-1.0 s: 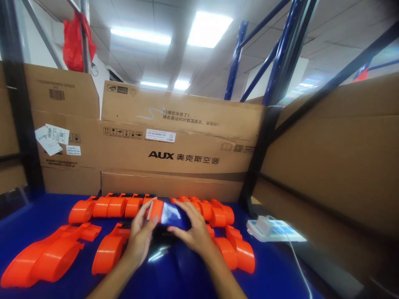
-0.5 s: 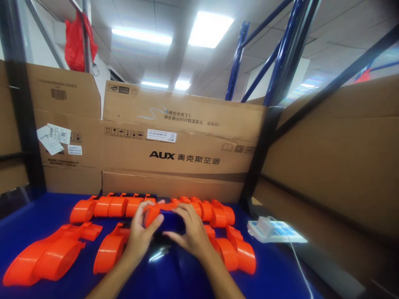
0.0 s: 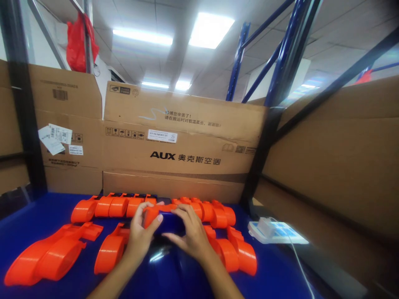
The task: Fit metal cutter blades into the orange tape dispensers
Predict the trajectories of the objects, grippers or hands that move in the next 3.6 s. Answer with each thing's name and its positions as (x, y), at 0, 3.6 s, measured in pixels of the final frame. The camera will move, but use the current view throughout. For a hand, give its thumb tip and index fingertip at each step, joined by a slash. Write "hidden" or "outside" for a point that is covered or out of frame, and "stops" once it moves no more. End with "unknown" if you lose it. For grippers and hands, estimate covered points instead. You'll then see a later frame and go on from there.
orange tape dispenser: (153, 216) (95, 247)
orange tape dispenser: (61, 256) (90, 205)
left hand: (160, 214)/(153, 204) (97, 206)/(94, 187)
right hand: (166, 233)/(172, 209) (195, 205)/(176, 214)

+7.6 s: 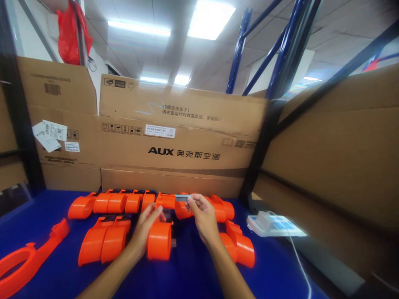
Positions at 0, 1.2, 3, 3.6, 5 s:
right hand: (189, 198)/(189, 198) (183, 201)/(183, 203) (174, 225)/(174, 223) (179, 208)/(176, 198) (191, 229)/(190, 232)

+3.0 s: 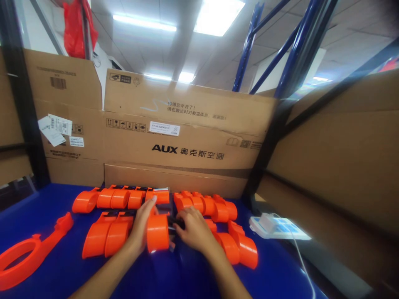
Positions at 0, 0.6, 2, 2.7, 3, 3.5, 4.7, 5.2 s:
black plastic blade cover: hidden (176, 201) (169, 200) stops
blue plastic side piece: hidden hidden hidden (186, 209) (184, 202) (181, 203) (176, 210) (174, 210)
right hand: (177, 223)/(177, 220) (182, 206)/(180, 196) (194, 227)/(192, 231) (189, 203)/(188, 200) (184, 204)/(186, 195) (182, 204)/(185, 205) (178, 211)/(177, 214) (176, 213)/(178, 218)

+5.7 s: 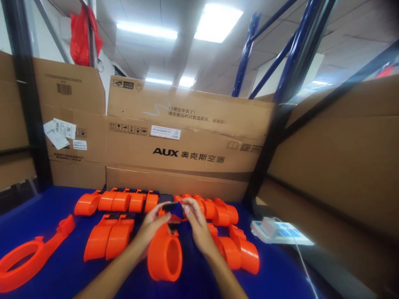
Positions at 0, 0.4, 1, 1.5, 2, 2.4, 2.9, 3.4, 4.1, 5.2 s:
orange tape dispenser: (165, 251) (166, 256) (154, 245) (155, 248) (168, 258) (161, 246) (178, 229) (178, 229) (161, 211) (161, 208)
blue plastic side piece: (178, 211) (173, 214) (150, 205) (154, 207) (168, 215) (155, 205) (162, 209) (163, 209) (174, 216) (174, 214)
left hand: (172, 213)/(172, 204) (174, 217)/(177, 206) (151, 199)/(163, 199) (155, 200)/(165, 199) (167, 209)/(172, 206) (156, 200)/(166, 200) (163, 208)/(160, 199) (165, 209)/(161, 199) (163, 212)/(159, 195) (166, 213)/(159, 193)
right hand: (185, 207)/(181, 204) (178, 211)/(180, 206) (172, 234)/(177, 235) (171, 240)/(174, 243) (182, 208)/(187, 218) (177, 214)/(175, 218) (181, 211)/(179, 202) (178, 213)/(177, 204) (170, 228)/(174, 204) (173, 224)/(179, 200)

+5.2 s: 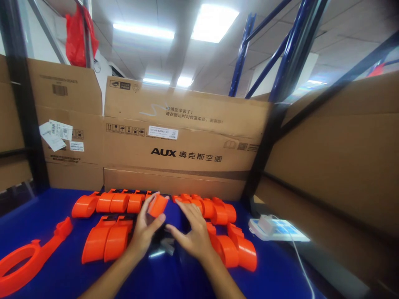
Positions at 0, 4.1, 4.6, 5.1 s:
orange tape dispenser: (160, 208) (72, 246) stops
orange tape dispenser: (26, 262) (21, 250) (162, 230) (178, 214)
left hand: (164, 213)/(158, 194) (60, 203)/(56, 203) (158, 196)/(159, 192) (171, 202)/(169, 192)
right hand: (171, 224)/(177, 200) (185, 214)/(181, 224) (174, 221)/(173, 200) (175, 216)/(182, 197)

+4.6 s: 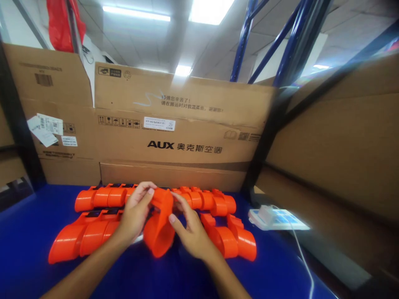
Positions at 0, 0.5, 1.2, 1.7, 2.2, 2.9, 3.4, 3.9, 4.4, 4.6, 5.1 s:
orange tape dispenser: (160, 224) (176, 207) (153, 220) (152, 224) (154, 229) (158, 233) (159, 233) (160, 233) (166, 232) (169, 233) (161, 230)
metal cutter blade: hidden hidden hidden hidden (177, 205) (183, 194) (183, 194) (181, 193) (180, 190) (177, 191) (170, 190)
left hand: (155, 189)/(156, 186) (169, 196)/(168, 185) (150, 192)/(161, 202) (152, 195)/(162, 206) (156, 198)/(162, 206) (158, 200)/(165, 207) (159, 200)/(166, 207) (162, 200)/(166, 209) (164, 201)/(168, 207) (167, 201)/(170, 202) (162, 197)/(165, 203)
right hand: (172, 215)/(171, 193) (173, 209)/(181, 189) (170, 242)/(170, 240) (169, 239)/(168, 237) (183, 204)/(184, 209) (189, 195)/(188, 195) (189, 195)/(188, 195) (187, 197)/(186, 196) (185, 199)/(185, 190) (184, 202)/(182, 191) (181, 206)/(175, 193)

